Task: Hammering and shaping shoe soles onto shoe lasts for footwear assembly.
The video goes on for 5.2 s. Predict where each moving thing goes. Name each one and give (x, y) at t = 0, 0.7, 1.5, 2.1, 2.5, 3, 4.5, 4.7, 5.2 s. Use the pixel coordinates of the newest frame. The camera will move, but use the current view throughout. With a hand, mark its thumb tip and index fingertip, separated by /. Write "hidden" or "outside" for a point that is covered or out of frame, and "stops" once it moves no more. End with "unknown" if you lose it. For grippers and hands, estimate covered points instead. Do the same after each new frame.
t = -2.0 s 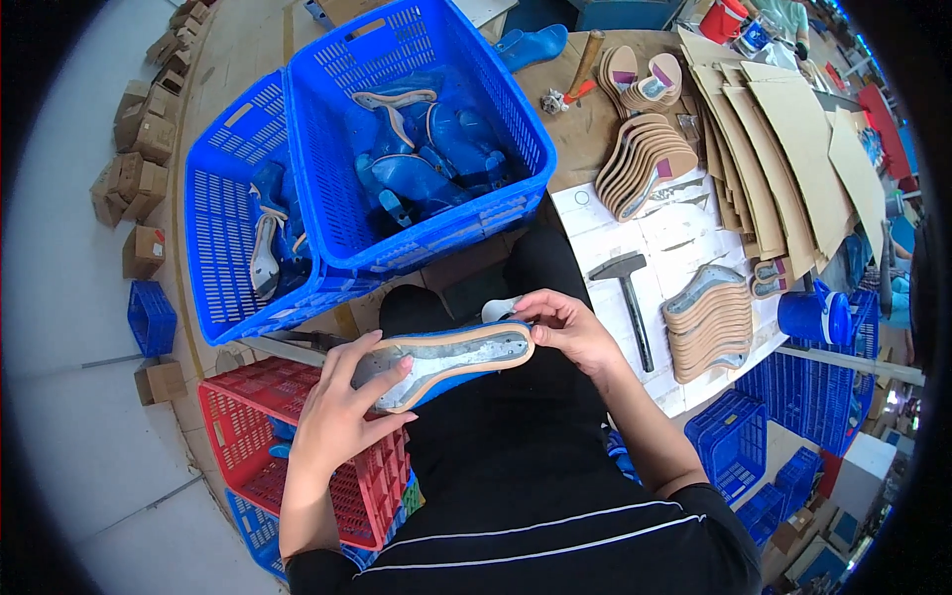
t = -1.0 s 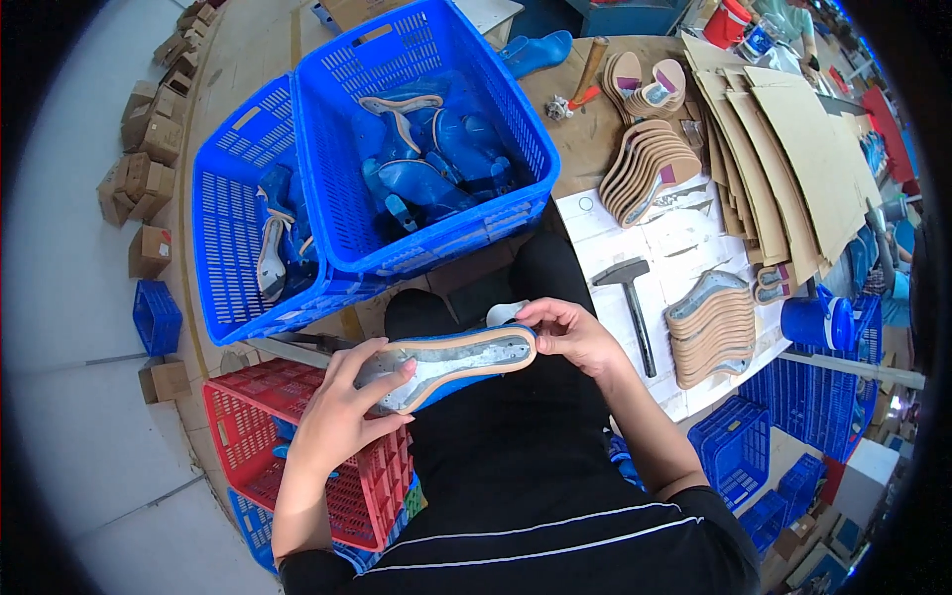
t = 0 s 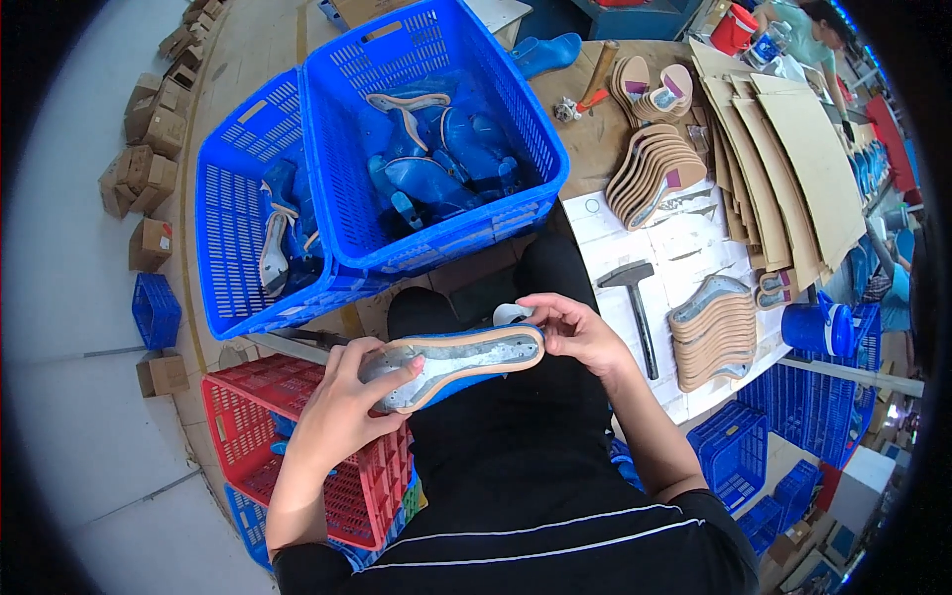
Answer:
blue shoe last with tan-edged insole and white strap: (452, 363) (454, 363) (464, 363) (473, 360) (478, 358) (483, 356) (484, 350) stops
black hammer: (637, 305) (637, 305) (636, 295) (547, 378) (731, 541) (747, 501) (673, 436) (632, 398) (607, 384)
left hand: (403, 417)/(424, 370) (414, 430)/(425, 378) (422, 438)/(426, 387) (423, 431)/(431, 383) (424, 431)/(433, 382) (422, 427)/(429, 379) (407, 376)/(403, 336) (408, 376)/(404, 337) (400, 370)/(400, 331)
right hand: (542, 344)/(521, 304) (517, 341)/(507, 301) (644, 303)/(644, 307) (565, 391)/(584, 380) (628, 525)/(647, 466) (700, 490)/(672, 442) (606, 437)/(617, 419) (604, 429)/(604, 403) (589, 400)/(598, 396)

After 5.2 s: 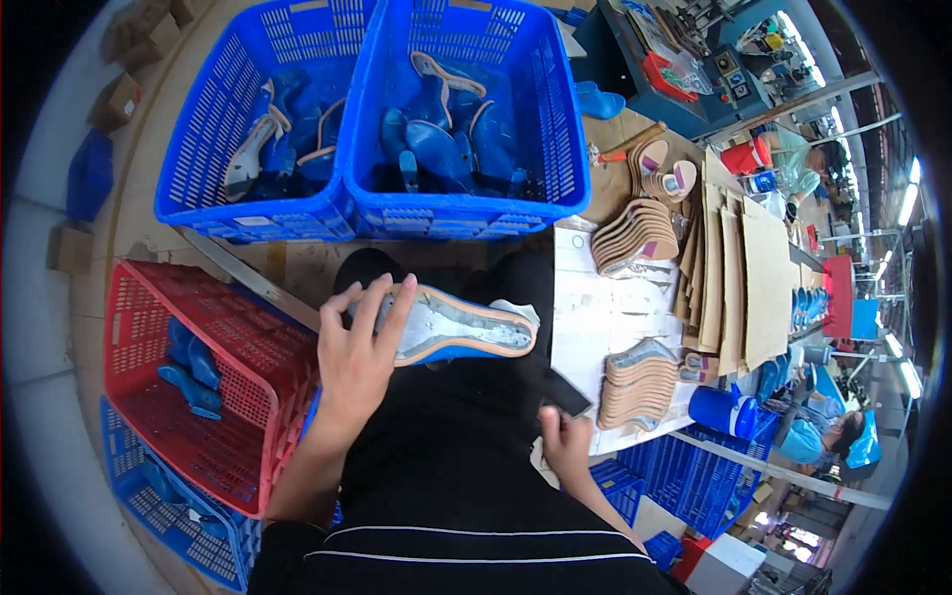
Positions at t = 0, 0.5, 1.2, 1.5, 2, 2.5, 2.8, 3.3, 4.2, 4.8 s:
blue shoe last with tan-edged insole and white strap: (452, 327) (430, 328) (438, 355) (391, 273) (247, 143) (227, 177) stops
black hammer: (559, 397) (588, 326) (583, 336) stops
blue shoe last: (190, 391) (190, 391) (190, 391) (190, 391) (190, 391) (190, 391) (190, 391) (183, 384) (173, 368) (160, 273)
left hand: (381, 325)/(410, 282) (363, 340)/(320, 281) (340, 358)/(316, 281) (281, 225)/(303, 201) (177, 138)/(166, 141) (174, 201)/(162, 196) (187, 350)/(179, 360) (218, 389)/(202, 403) (182, 383)/(194, 362) (182, 308)/(199, 246)
right hand: (540, 408)/(545, 407) (599, 345)/(607, 336) (502, 375)/(479, 346) (475, 315)/(430, 343) (465, 333)/(479, 308) (470, 322)/(473, 295) (516, 300)/(501, 286) (511, 295)/(488, 295) (503, 298)/(479, 305) (540, 317)/(480, 307)

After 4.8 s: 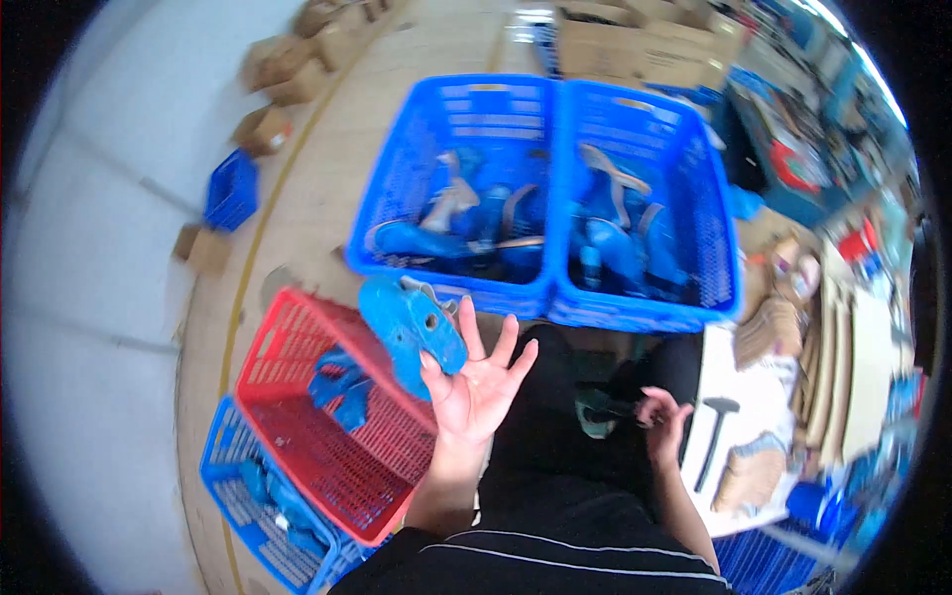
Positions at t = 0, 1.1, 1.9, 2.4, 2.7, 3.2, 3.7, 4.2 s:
blue shoe last: (409, 330) (599, 406) (623, 397) (633, 405) (627, 413) (649, 415) stops
tan-edged gray insole: hidden hidden (778, 344) (620, 398) (612, 402) (632, 404) stops
left hand: (417, 362)/(444, 313) (614, 421)/(620, 382) (543, 372)/(568, 345) (554, 382)/(559, 354) (547, 386)/(551, 364) (585, 440)/(624, 401) (574, 442)/(617, 405) (569, 443)/(615, 407)
right hand: (693, 405)/(645, 392) (735, 372)/(745, 369) (769, 397)/(763, 379) (675, 427)/(686, 395) (663, 440)/(682, 400) (662, 439)/(679, 400) (673, 426)/(671, 398) (674, 422)/(672, 396)

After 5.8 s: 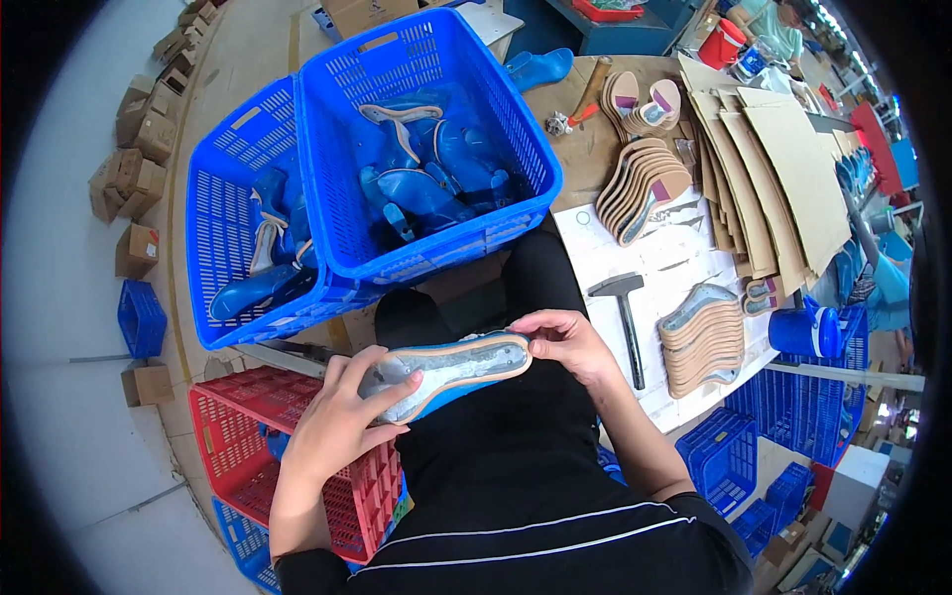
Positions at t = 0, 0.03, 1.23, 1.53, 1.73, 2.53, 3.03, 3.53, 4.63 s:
black hammer: (625, 315) (625, 315) (625, 315) (625, 315) (625, 315) (625, 315) (625, 315) (625, 315) (543, 371)
right hand: (528, 347)/(515, 326) (527, 347)/(515, 325) (538, 341)/(515, 312) (527, 371)/(513, 329) (530, 362)/(514, 326) (528, 355)/(513, 332) (529, 355)/(513, 336) (557, 315)/(548, 294) (564, 391)/(572, 380)

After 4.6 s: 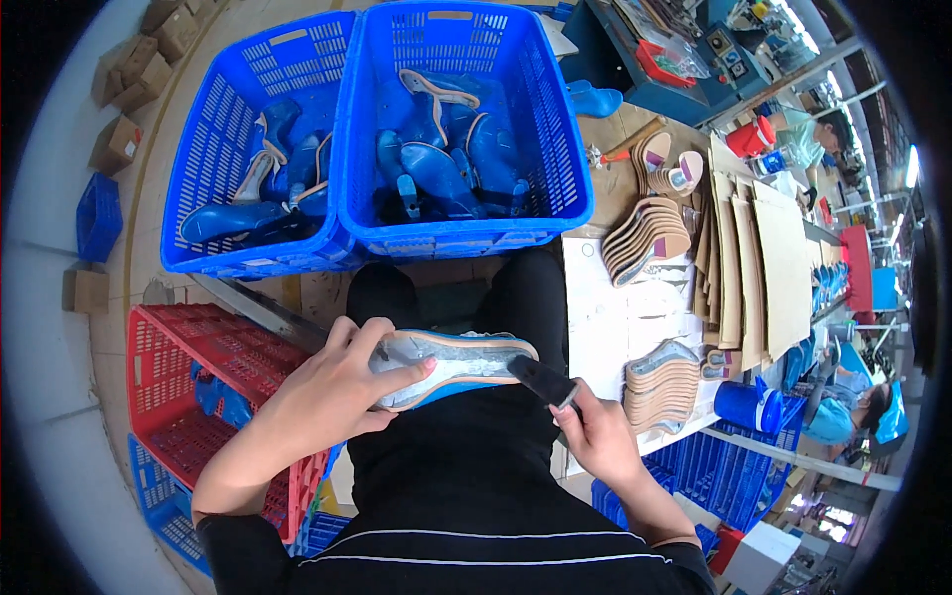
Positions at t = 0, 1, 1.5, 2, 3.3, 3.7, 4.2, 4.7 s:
black hammer: (544, 384) (572, 371) (574, 380) (592, 350) (619, 328) (608, 324) (596, 345) (596, 345)
blue shoe last: (449, 379) (457, 378) (452, 380) (453, 378) (472, 357) (458, 329) (229, 159) (282, 164)
tan-edged gray insole: (449, 361) (456, 361) (453, 363) (453, 361) (471, 339) (433, 305) (224, 189) (270, 166)
left hand: (387, 415)/(431, 373) (385, 414)/(430, 375) (386, 409)/(426, 372) (384, 409)/(426, 370) (401, 369)/(433, 346) (354, 396)/(336, 346) (211, 225)/(202, 204) (228, 209)/(209, 191)
right hand: (559, 407)/(565, 397) (570, 396)/(577, 411) (568, 405)/(574, 418) (594, 380)/(590, 399) (613, 350)/(617, 363) (605, 340)/(613, 341) (581, 357)/(596, 336) (579, 352)/(593, 335)

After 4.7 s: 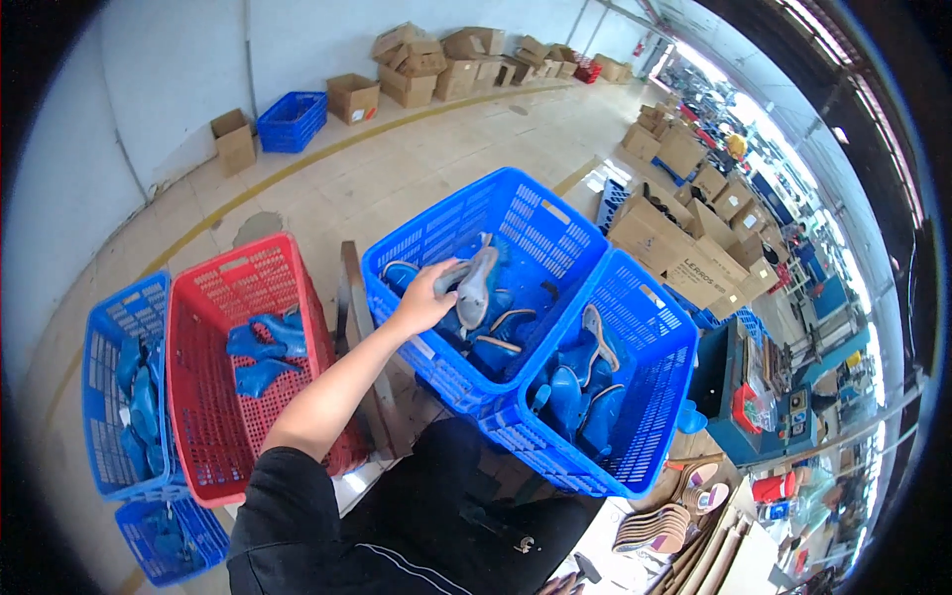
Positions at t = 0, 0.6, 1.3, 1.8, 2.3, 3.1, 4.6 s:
blue shoe last: (263, 376) (266, 377) (262, 393) (280, 412) (360, 430) (517, 522) (525, 527)
left hand: (452, 296)/(449, 266) (274, 401)/(260, 379) (290, 399)/(290, 378) (278, 398)/(277, 388) (269, 415)/(290, 362) (494, 548)/(538, 478) (486, 484)/(505, 453)
right hand: (558, 579)/(577, 574) (580, 549)/(593, 540) outside/(571, 594) outside (552, 519)/(563, 486) (516, 562)/(556, 548) (577, 558)/(557, 549)

